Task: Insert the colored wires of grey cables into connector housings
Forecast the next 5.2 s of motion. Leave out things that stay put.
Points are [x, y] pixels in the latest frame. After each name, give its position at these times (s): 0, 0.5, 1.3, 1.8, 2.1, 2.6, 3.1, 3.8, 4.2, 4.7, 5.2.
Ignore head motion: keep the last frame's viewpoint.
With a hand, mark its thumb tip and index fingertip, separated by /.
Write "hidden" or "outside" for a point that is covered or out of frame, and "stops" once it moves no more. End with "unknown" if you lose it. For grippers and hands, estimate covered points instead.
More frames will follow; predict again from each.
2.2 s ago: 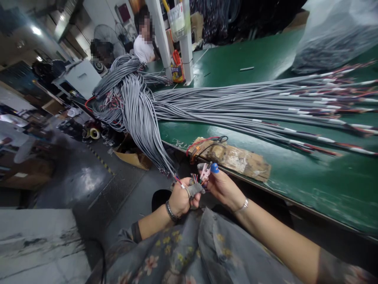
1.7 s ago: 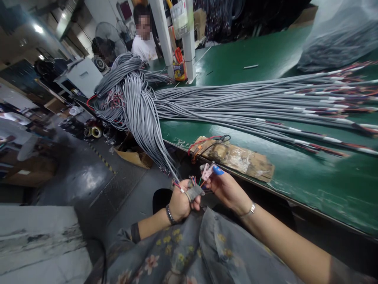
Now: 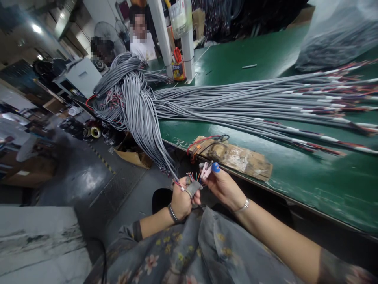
right hand: [214, 163]/[203, 167] [216, 165]/[206, 174] [216, 164]/[203, 170] [216, 165]/[204, 173] [214, 164]/[205, 166] [215, 164]/[205, 167] [205, 185]/[200, 186] [208, 173]/[206, 179] [215, 167]/[206, 181] [212, 165]/[202, 171] [218, 166]/[204, 175]

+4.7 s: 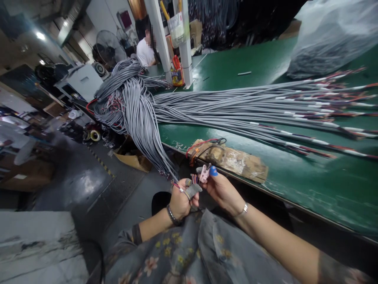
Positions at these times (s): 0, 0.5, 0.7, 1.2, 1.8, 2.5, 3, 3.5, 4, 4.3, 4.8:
grey cable with colored wire ends: [191, 186] [190, 190] [188, 189] [194, 197] [196, 198] [194, 196] [192, 194] [194, 196] [192, 195] stops
left hand: [201, 184]/[195, 189] [200, 186]/[196, 192] [196, 185]/[196, 184] [202, 202]/[202, 197] [205, 198]/[200, 206] [205, 194]/[202, 205] [201, 190]/[199, 201] [205, 196]/[202, 206] [201, 193]/[199, 202] [203, 192]/[200, 204] [200, 189]/[197, 200]
right hand: [210, 167]/[201, 173] [217, 168]/[203, 178] [208, 176]/[204, 183] [198, 197]/[200, 200] [199, 193]/[203, 195] [197, 190]/[200, 193] [199, 189]/[203, 192] [197, 189]/[201, 192] [196, 188]/[197, 189] [195, 187]/[198, 190] [197, 189]/[200, 190]

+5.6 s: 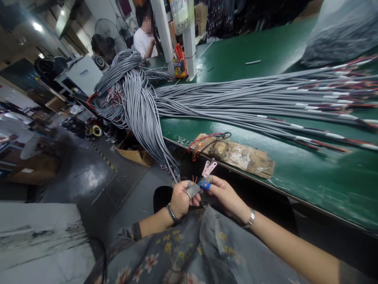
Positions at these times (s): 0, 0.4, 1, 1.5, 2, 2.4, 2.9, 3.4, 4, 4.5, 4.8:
left hand: [201, 184]/[198, 193] [204, 190]/[197, 199] [205, 185]/[202, 191] [207, 188]/[201, 195] [204, 181]/[199, 188] [204, 184]/[200, 192] [203, 180]/[200, 189] [204, 182]/[200, 192] [204, 179]/[200, 190] [201, 182]/[199, 191] [207, 189]/[201, 196]
right hand: [199, 183]/[202, 186] [208, 172]/[213, 177] [213, 162]/[204, 171] [215, 162]/[206, 171] [214, 163]/[205, 173] [217, 160]/[205, 170] [216, 162]/[203, 170] [218, 161]/[204, 168] [216, 163]/[203, 170] [216, 166]/[201, 174] [202, 184]/[202, 187]

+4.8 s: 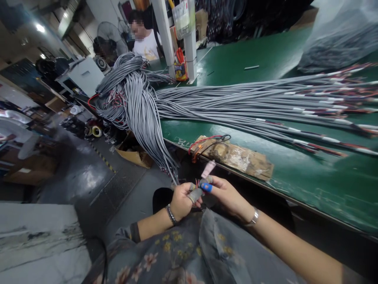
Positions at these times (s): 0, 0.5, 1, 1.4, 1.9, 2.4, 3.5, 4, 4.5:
grey cable with colored wire ends: [194, 192] [194, 192] [196, 186] [197, 187] [195, 191] [190, 188] [190, 189] [181, 190] [182, 189]
left hand: [207, 191]/[201, 197] [205, 188]/[200, 198] [209, 183]/[204, 191] [209, 184]/[204, 193] [209, 190]/[202, 198] [199, 182]/[197, 191] [199, 185]/[197, 193] [190, 186]/[187, 194] [190, 185]/[188, 194]
right hand: [202, 186]/[202, 189] [211, 182]/[205, 185] [215, 163]/[203, 171] [219, 162]/[205, 172] [203, 186]/[204, 188] [204, 185]/[205, 188] [218, 167]/[205, 177] [189, 186]/[191, 187] [191, 187]/[195, 191]

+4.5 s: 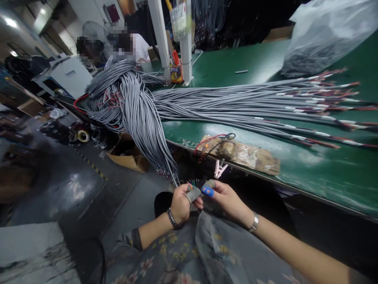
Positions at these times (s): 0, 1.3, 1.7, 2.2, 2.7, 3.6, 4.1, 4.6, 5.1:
grey cable with colored wire ends: [192, 192] [205, 192] [206, 196] [205, 192] [199, 188] [207, 185] [207, 190] [207, 185] [205, 189]
left hand: [201, 187]/[198, 196] [214, 187]/[209, 197] [223, 195]/[213, 202] [217, 188]/[211, 197] [208, 181]/[203, 189] [219, 181]/[214, 189] [218, 185]/[213, 193] [218, 180]/[212, 189] [215, 184]/[210, 191]
right hand: [204, 189]/[205, 192] [226, 173]/[214, 181] [214, 190]/[212, 190] [211, 185]/[211, 186] [213, 185]/[211, 187] [226, 164]/[215, 170] [228, 160]/[214, 170] [225, 161]/[212, 167] [229, 160]/[212, 167]

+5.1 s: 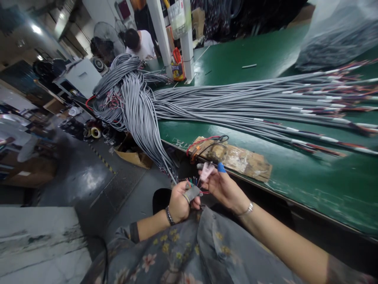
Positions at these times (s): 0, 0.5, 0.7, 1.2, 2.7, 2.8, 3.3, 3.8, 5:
right hand: [216, 163]/[201, 168] [212, 165]/[211, 178] [215, 164]/[202, 173] [214, 169]/[202, 176] [206, 175]/[205, 180] [210, 169]/[204, 176] [213, 163]/[202, 170] stops

